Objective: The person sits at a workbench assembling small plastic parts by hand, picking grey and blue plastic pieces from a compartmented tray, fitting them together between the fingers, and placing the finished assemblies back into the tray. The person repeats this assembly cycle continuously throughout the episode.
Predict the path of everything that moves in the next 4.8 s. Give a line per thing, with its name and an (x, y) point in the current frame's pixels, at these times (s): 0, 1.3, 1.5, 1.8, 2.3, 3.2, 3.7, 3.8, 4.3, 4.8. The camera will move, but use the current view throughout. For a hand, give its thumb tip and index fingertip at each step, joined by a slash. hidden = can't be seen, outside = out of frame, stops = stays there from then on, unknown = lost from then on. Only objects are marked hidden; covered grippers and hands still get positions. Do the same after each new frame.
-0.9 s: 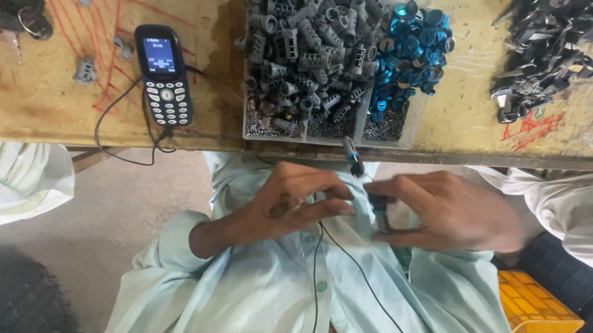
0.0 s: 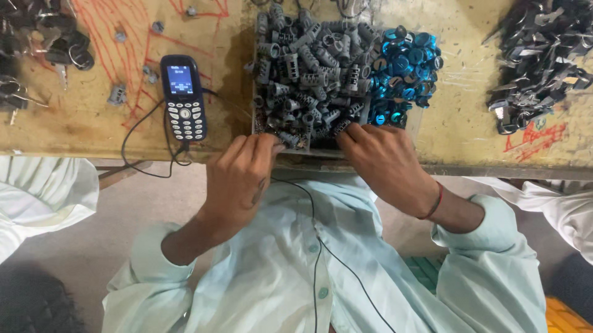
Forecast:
tiny metal lock part: hidden (357, 178) (356, 180) (349, 178) (351, 185) (355, 197) (357, 185) (356, 186) (357, 187) (345, 202)
left hand: (269, 157)/(273, 150) (345, 181)/(354, 170) (342, 186)/(354, 172) (338, 177)/(340, 166) (341, 190)/(341, 183) (347, 195)/(352, 192) (342, 187)/(348, 181) (343, 187)/(349, 181) (344, 190)/(346, 179) (337, 209)/(340, 200)
right hand: (354, 152)/(353, 147) (364, 177)/(360, 173) (363, 181)/(358, 176) (353, 177)/(364, 166) (385, 154)/(391, 148) (360, 206)/(367, 196) (365, 187)/(365, 183) (364, 187)/(366, 184) (357, 186)/(372, 180) (348, 209)/(353, 201)

